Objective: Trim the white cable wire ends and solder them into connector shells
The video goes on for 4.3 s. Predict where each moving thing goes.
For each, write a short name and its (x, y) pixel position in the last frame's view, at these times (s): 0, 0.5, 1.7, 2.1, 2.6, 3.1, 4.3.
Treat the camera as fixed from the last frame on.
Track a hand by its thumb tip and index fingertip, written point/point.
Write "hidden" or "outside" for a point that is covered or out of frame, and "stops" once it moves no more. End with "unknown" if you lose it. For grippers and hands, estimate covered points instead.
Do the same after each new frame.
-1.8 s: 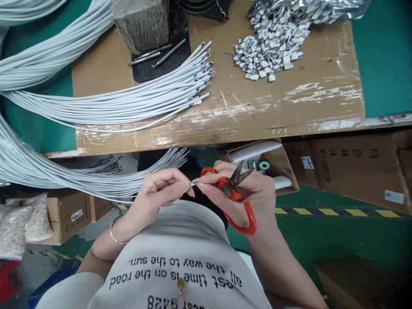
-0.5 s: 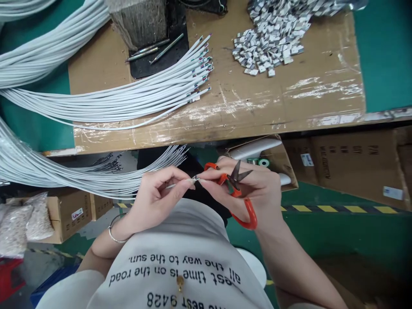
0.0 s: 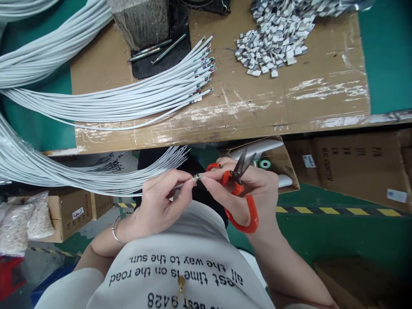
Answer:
orange-handled scissors: (236, 184) (231, 183) (214, 196) (215, 196) (211, 193) (272, 181) (209, 197)
single white cable: (177, 186) (175, 186) (169, 184) (169, 185) (166, 188) (152, 192) (167, 187)
left hand: (192, 183)/(193, 189) (189, 179)/(190, 186) (189, 179)/(191, 191) (190, 181)/(193, 193) (188, 182)/(193, 189) (184, 187)/(187, 200) (185, 179)/(186, 189)
right hand: (201, 177)/(199, 185) (199, 175)/(200, 186) (198, 189)/(223, 203) (200, 190)/(226, 204) (207, 185)/(223, 202) (228, 164)/(236, 191) (202, 186)/(219, 205)

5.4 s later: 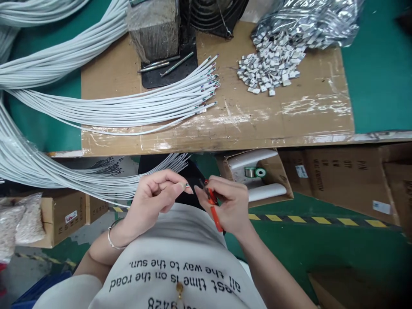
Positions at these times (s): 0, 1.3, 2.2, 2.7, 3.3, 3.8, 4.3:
orange-handled scissors: (212, 199) (248, 182) (206, 201) (205, 201) (222, 194) (204, 201) (200, 199)
left hand: (187, 182)/(187, 192) (182, 183)/(185, 192) (187, 185)/(188, 195) (189, 184)/(186, 193) (179, 179)/(182, 188) (183, 180)/(182, 188) (188, 180)/(187, 186)
right hand: (195, 189)/(216, 206) (227, 167)/(231, 196) (200, 191)/(217, 211) (199, 188)/(216, 210) (207, 173)/(222, 199) (197, 193)/(214, 209) (191, 190)/(207, 210)

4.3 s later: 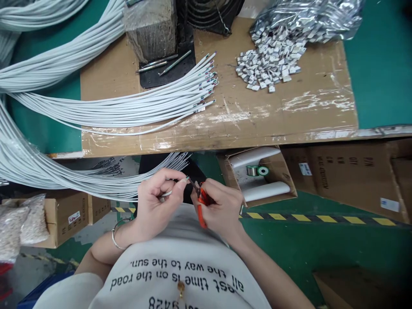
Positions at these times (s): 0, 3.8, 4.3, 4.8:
orange-handled scissors: (202, 199) outside stops
single white cable: (167, 194) hidden (107, 138) (111, 140)
right hand: (192, 190)/(208, 210) (237, 174)/(237, 175) unknown

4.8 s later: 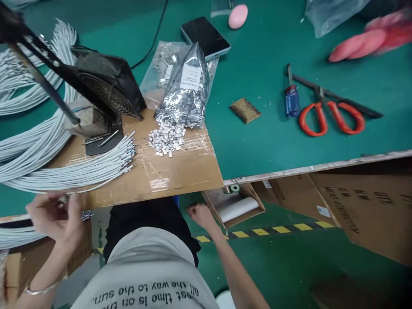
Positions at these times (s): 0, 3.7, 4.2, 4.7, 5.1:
single white cable: (61, 203) (80, 211) (98, 192) (75, 183) (76, 172)
thin solder wire: hidden (95, 203) (158, 174) (125, 166) (114, 171)
small metal connector shell: hidden (87, 206) (122, 176) (100, 171) (97, 163)
left hand: (84, 198)/(65, 201) (93, 211)/(85, 232) (92, 193)/(92, 195) (93, 173)/(89, 183) (90, 164)/(87, 171)
right hand: (183, 206)/(185, 199) (53, 221)/(76, 235) (181, 162)/(147, 186) (124, 156)/(118, 176) (99, 159)/(102, 172)

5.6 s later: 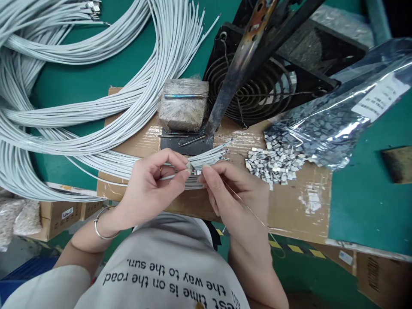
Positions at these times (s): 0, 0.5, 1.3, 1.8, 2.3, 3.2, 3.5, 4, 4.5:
single white cable: (167, 177) (170, 175) (172, 168) (173, 166) (175, 166) (175, 157) stops
thin solder wire: (242, 203) (243, 202) (258, 225) (251, 214) (250, 206) (249, 193) (250, 189) stops
small metal connector shell: (198, 172) (200, 170) (202, 160) (203, 155) (205, 153) (206, 143) (208, 139) stops
left hand: (191, 171)/(184, 179) (192, 170)/(188, 178) (196, 159)/(189, 169) (196, 157)/(190, 166) (197, 156)/(193, 164) (197, 145)/(197, 152) (198, 143)/(198, 151) stops
right hand: (202, 167)/(199, 184) (203, 167)/(201, 184) (221, 178)/(222, 154) (214, 172)/(213, 162) (215, 173)/(224, 179) (215, 161)/(223, 165) (217, 158)/(226, 163) (221, 157)/(227, 161) (222, 155)/(228, 161)

